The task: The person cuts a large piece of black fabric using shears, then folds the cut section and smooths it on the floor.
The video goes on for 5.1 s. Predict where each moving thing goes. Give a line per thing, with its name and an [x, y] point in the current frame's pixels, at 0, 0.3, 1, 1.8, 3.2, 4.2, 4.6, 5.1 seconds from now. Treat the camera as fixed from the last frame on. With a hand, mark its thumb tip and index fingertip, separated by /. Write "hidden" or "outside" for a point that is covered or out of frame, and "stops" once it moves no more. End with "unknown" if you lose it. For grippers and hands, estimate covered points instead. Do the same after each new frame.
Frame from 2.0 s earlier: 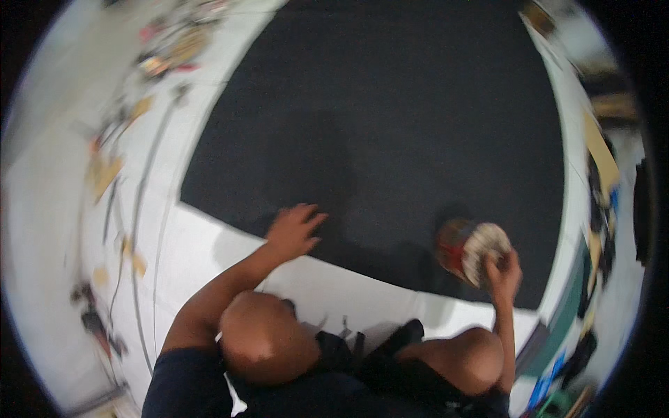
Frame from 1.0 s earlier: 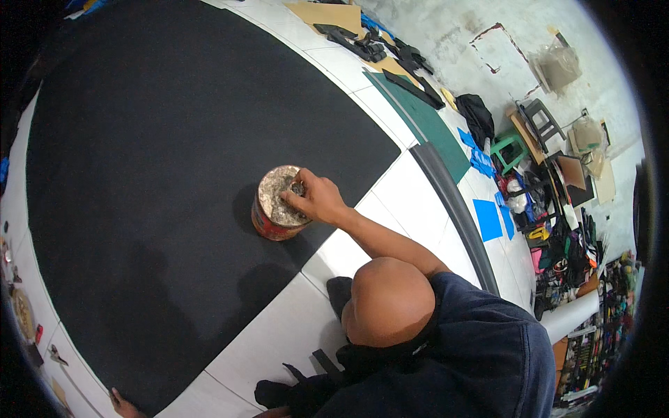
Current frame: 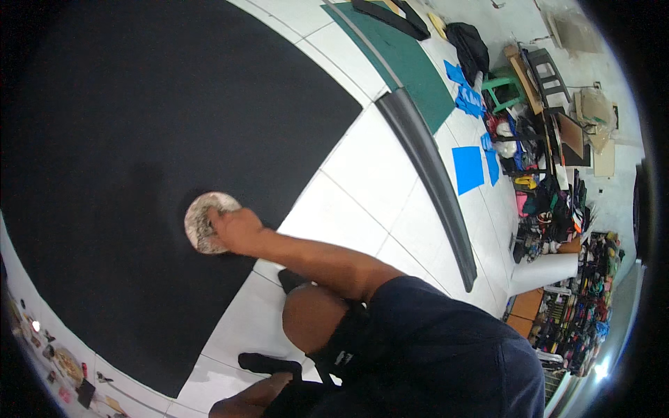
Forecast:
large black fabric sheet: [141, 146] [141, 146] [141, 146] [245, 61] [272, 58] stops
left hand: [211, 399]/[213, 400] outside [394, 261]/[383, 262] [348, 120]/[343, 112] [334, 105]/[336, 109] stops
right hand: [214, 237]/[220, 211] [298, 268]/[295, 244] [423, 188]/[421, 184] [348, 111]/[348, 107] [340, 111]/[337, 118] [342, 109]/[341, 114] stops

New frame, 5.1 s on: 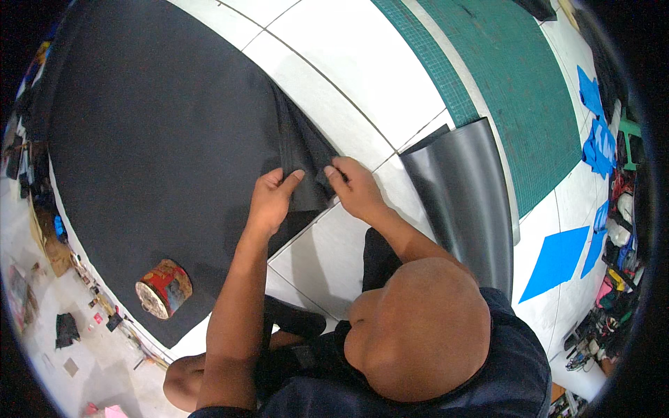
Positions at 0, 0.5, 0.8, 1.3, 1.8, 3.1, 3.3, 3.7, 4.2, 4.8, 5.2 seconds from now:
right hand: [323, 174]/[331, 174] [319, 181]/[329, 178] [316, 182]/[330, 160] [324, 173]/[331, 170] [321, 179]/[329, 171] [317, 186]/[329, 170] [316, 188]/[327, 176] [314, 189]/[325, 171] [315, 186]/[329, 172] [318, 182]/[325, 167] [321, 181]/[329, 172]

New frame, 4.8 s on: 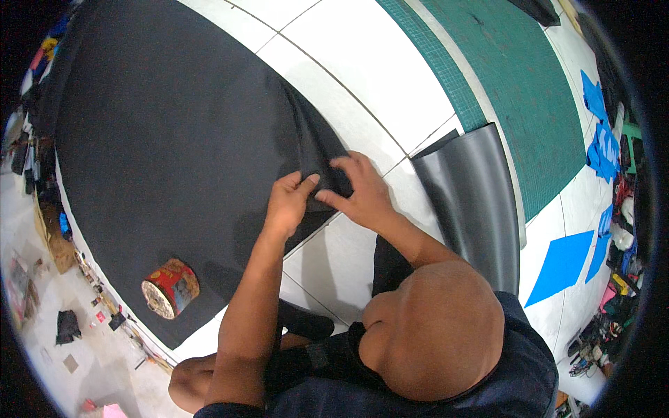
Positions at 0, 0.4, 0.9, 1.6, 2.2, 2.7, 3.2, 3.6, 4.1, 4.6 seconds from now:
right hand: [332, 185]/[338, 170] [334, 184]/[342, 175] [334, 188]/[342, 186] [334, 187]/[342, 181] stops

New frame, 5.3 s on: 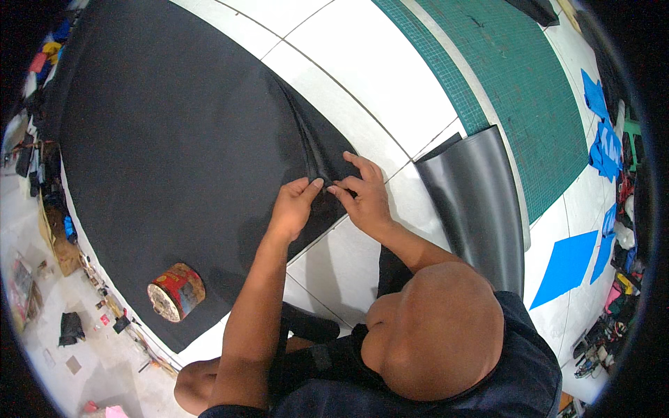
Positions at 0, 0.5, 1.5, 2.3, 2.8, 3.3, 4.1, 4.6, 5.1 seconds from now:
large black fabric sheet: [172, 146] [172, 149] [161, 129] [161, 129] [161, 129] [161, 129] [103, 49] [92, 52] [101, 48]
left hand: [319, 183]/[322, 195] [321, 184]/[321, 198] [211, 272]/[219, 255] [15, 163]/[31, 166] unknown
right hand: [334, 193]/[341, 187] [334, 195]/[342, 192] [477, 266]/[484, 262] unknown

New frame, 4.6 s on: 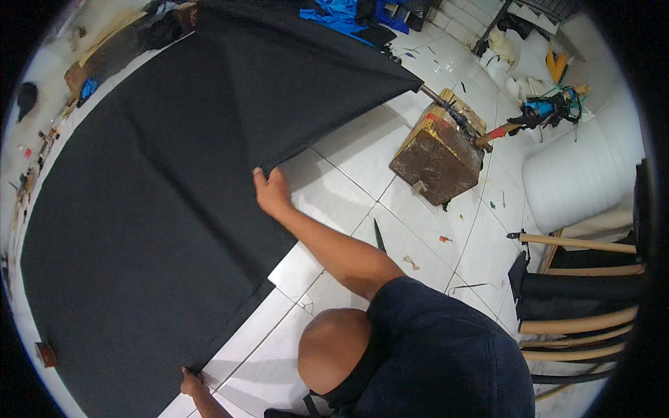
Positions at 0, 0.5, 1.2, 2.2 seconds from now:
large black fabric sheet: [157, 204] [155, 236] [176, 258] [137, 250]
left hand: [179, 366]/[187, 371] [197, 368]/[183, 366] [191, 372]/[194, 375] [196, 367]/[183, 382]
right hand: [247, 171]/[257, 179] [308, 147]/[318, 161] [337, 193]/[347, 195] [346, 187]/[352, 195]

